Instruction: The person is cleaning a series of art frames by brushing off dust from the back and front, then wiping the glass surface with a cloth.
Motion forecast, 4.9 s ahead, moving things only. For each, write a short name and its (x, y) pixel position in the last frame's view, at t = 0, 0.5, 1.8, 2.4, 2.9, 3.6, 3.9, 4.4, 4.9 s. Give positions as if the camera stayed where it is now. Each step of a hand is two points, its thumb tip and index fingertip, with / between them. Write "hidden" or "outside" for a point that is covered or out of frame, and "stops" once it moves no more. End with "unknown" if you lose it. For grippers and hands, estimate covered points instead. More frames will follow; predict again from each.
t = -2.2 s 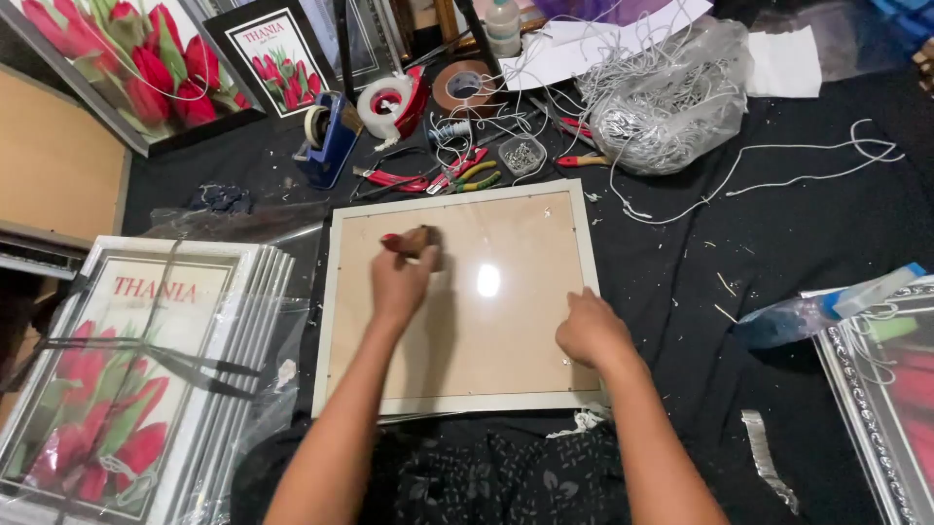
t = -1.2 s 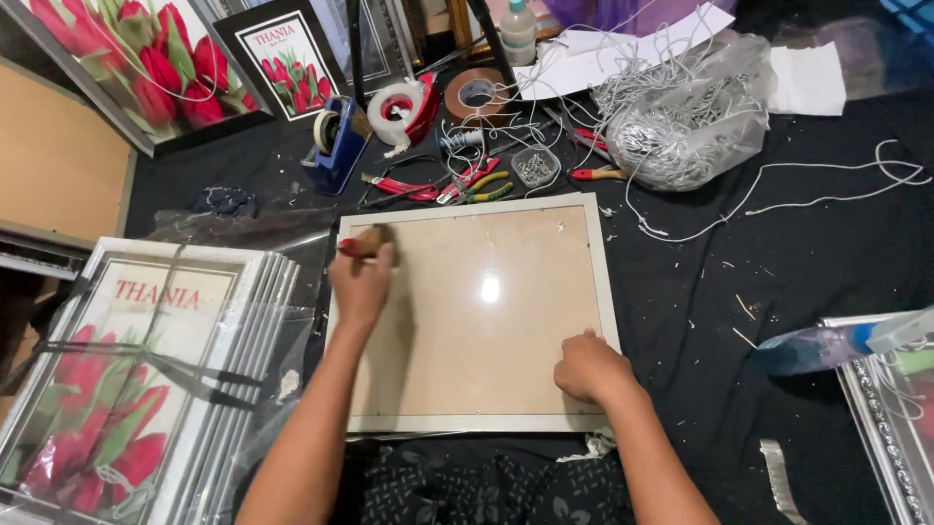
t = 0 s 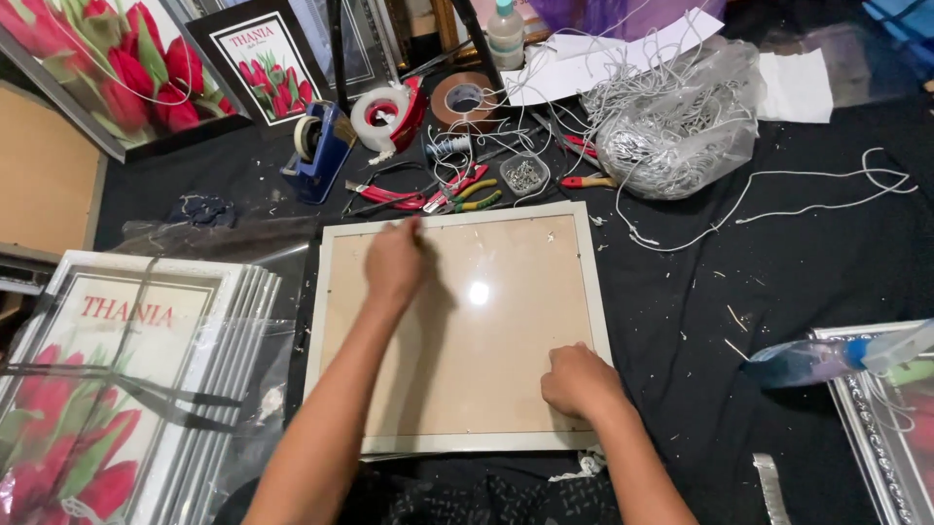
paintbrush with red-tipped wooden handle: (414, 233) (506, 224) (410, 218) (452, 201) (450, 229) (567, 301) (474, 294) (366, 316) (492, 342)
left hand: (417, 243)/(416, 228) (514, 230)/(502, 228) (421, 225)/(412, 230) (455, 202)/(459, 192) (460, 239)/(444, 240) (585, 307)/(570, 303) (484, 301)/(469, 301) (390, 322)/(378, 318) (503, 354)/(489, 349)
right hand: (554, 380)/(555, 364) (554, 376)/(558, 357) (564, 373)/(557, 354) (561, 371)/(553, 361) (555, 367)/(557, 346) (612, 341)/(600, 322) (606, 342)/(600, 322) (631, 315)/(617, 298) (657, 315)/(638, 296)

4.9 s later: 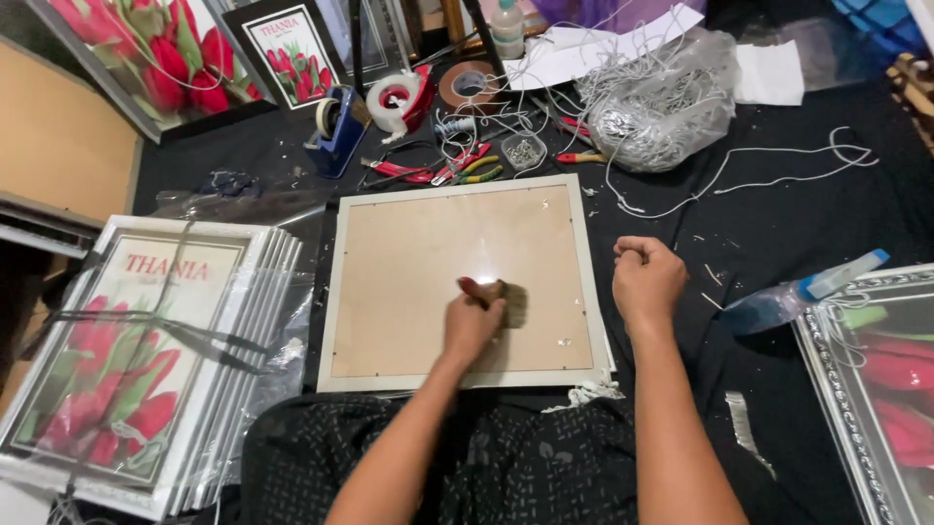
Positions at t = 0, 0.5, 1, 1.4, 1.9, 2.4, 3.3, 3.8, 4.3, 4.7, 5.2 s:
paintbrush with red-tipped wooden handle: (490, 295) (377, 301) (527, 356) (355, 346) (421, 340) (489, 352) (565, 329) (357, 313) (512, 261) (437, 271) (400, 230)
left hand: (501, 304)/(488, 302) (385, 312)/(372, 315) (542, 363)/(524, 356) (355, 354)/(343, 350) (437, 355)/(432, 348) (496, 361)/(485, 355) (579, 338)/(566, 318) (362, 321)/(351, 321) (531, 266)/(510, 239) (447, 275)/(439, 255) (419, 237)/(401, 223)
right hand: (636, 258)/(619, 243) (619, 259)/(601, 250) (589, 385)/(570, 382) (532, 418)/(525, 408) (604, 338)/(621, 323) (571, 360)/(569, 362) (600, 288)/(589, 286) (584, 286)/(574, 284) (603, 267)/(589, 260) (599, 262)/(583, 253) (590, 259)/(574, 249)

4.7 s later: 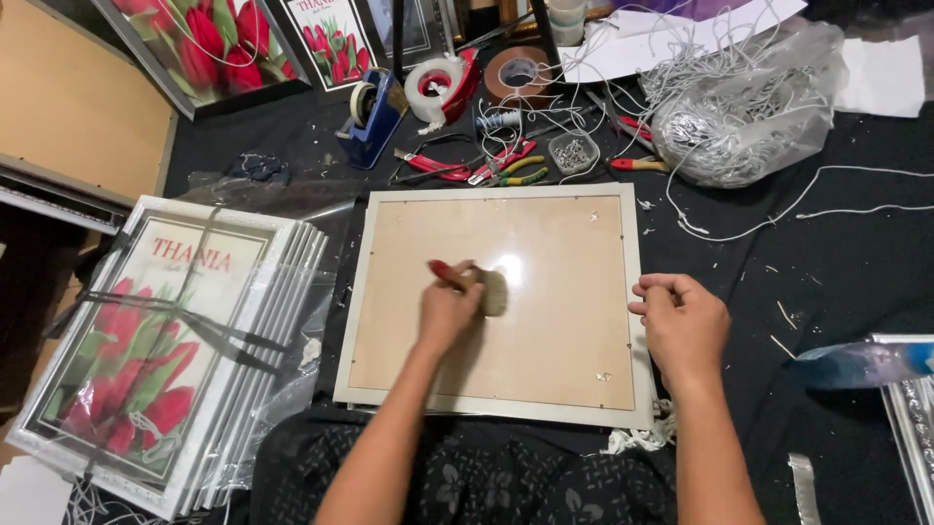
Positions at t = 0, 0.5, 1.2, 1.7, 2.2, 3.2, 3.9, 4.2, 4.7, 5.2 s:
paintbrush with red-tipped wooden handle: (470, 281) (434, 238) (587, 253) (595, 259) (489, 247) (521, 218) (525, 185) (600, 193) (393, 199) (597, 192)
left hand: (481, 287)/(474, 263) (454, 248)/(436, 230) (590, 223)/(586, 260) (618, 259)/(599, 273) (500, 246)/(493, 260) (534, 218)/(513, 225) (539, 183)/(525, 190) (614, 192)/(597, 200) (399, 199)/(379, 201) (616, 197)/(602, 205)
right hand: (659, 299)/(640, 285) (649, 295)/(631, 281) (629, 299)/(628, 279) (624, 305)/(634, 279) (621, 313)/(622, 289) (617, 311)/(613, 290) (607, 311)/(602, 289) (611, 308)/(604, 291) (604, 314)/(596, 296) (606, 312)/(596, 294)

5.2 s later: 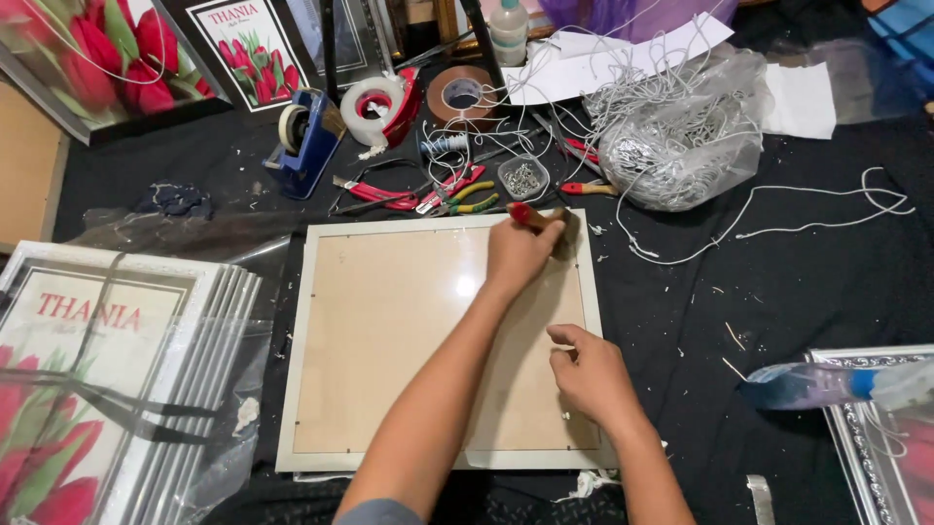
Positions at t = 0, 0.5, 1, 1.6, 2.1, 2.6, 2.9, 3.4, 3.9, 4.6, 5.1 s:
paintbrush with red-tipped wooden handle: (544, 223) (320, 308) (544, 412) (276, 428) (566, 443) (302, 431) (427, 417) (406, 383) (390, 347) (328, 320) (510, 268)
left hand: (563, 229)/(550, 236) (325, 307)/(311, 314) (556, 409)/(545, 425) (280, 427)/(273, 432) (579, 444)/(570, 449) (311, 439)/(303, 443) (454, 419)/(437, 424) (425, 386)/(395, 398) (412, 340)/(402, 349) (336, 319)/(321, 322) (530, 270)/(513, 277)
right hand: (561, 353)/(550, 332) (563, 354)/(553, 331) (620, 344)/(594, 325) (611, 352)/(589, 331) (625, 360)/(603, 336) (615, 344)/(592, 327) (632, 350)/(609, 327) (622, 349)/(600, 329) (621, 350)/(595, 330) (617, 352)/(593, 328) (610, 346)/(583, 324)

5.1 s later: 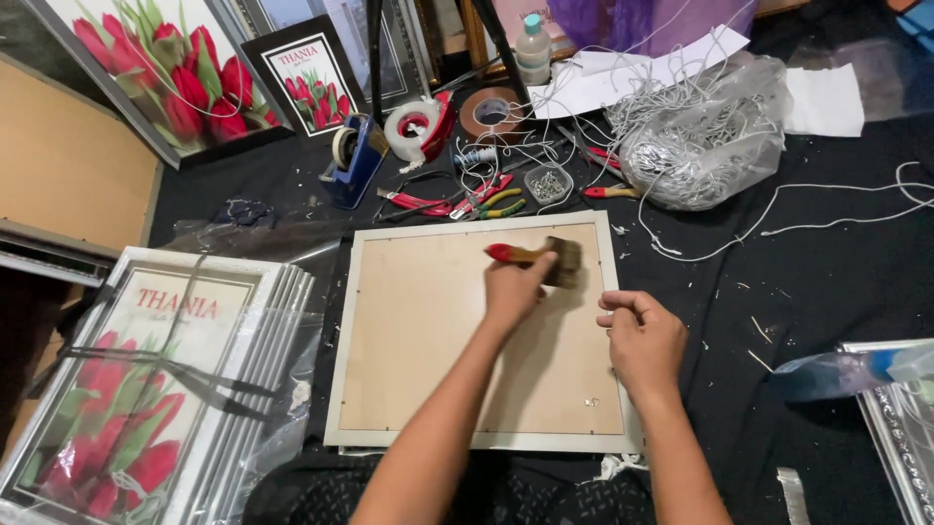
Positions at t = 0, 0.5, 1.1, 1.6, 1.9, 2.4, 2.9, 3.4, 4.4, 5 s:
paintbrush with red-tipped wooden handle: (537, 258) (407, 271) (589, 225) (394, 230) (396, 233) (658, 311) (701, 378) stops
white picture frame with tulip print and tan backing: (482, 330) (482, 330) (482, 330) (482, 330) (482, 330) (482, 330) (475, 334) (463, 337) (464, 328) (457, 321)
left hand: (555, 258)/(541, 267) (418, 275)/(403, 280) (605, 223)/(587, 234) (404, 228)/(385, 246) (395, 238)/(392, 238) (506, 362)/(483, 330) (349, 326)/(336, 328) (340, 309)/(335, 331) (288, 326)/(312, 302) (302, 309)/(313, 308)
right hand: (627, 319)/(602, 300) (624, 323)/(599, 304) (623, 319)/(598, 303) (610, 315)/(583, 303) (579, 315)/(567, 294) (638, 306)/(661, 303) (620, 335)/(639, 316) (596, 317)/(612, 339) (640, 329)/(624, 274) (589, 323)/(603, 277)

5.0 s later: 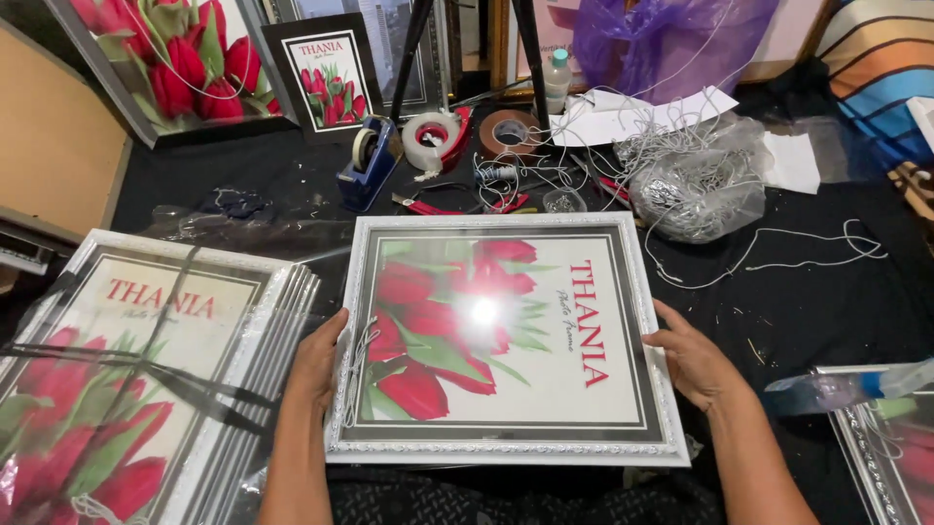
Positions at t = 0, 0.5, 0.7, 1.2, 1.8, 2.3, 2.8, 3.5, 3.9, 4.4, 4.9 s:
paintbrush with red-tipped wooden handle: (717, 393) (717, 393) (717, 393) (720, 389) (729, 380) (625, 460) (609, 453) (355, 431) (489, 420) (529, 458) (352, 441)
white picture frame with tulip print and tan backing: (501, 332) (487, 349) (491, 351) (485, 346) (492, 353) (492, 353) (492, 353) (505, 355) (497, 348) (505, 342) (512, 352)
left hand: (345, 311)/(344, 311) (364, 304)/(352, 315) (367, 305)/(354, 319) (367, 303)/(340, 317) (549, 443)/(546, 405) (634, 481)/(616, 483) (632, 461)/(606, 467) (363, 441)/(331, 439) (512, 433)/(493, 415) (515, 466)/(522, 447) (334, 449)/(342, 431)
right hand: (639, 338)/(644, 297) (623, 354)/(627, 323) (615, 352)/(618, 317) (668, 354)/(670, 335) (714, 373)/(721, 358) (621, 466)/(617, 442) (631, 405)/(621, 383) (639, 406)/(621, 383) (641, 376)/(627, 354) (648, 372)/(635, 354) (659, 380)/(639, 360)

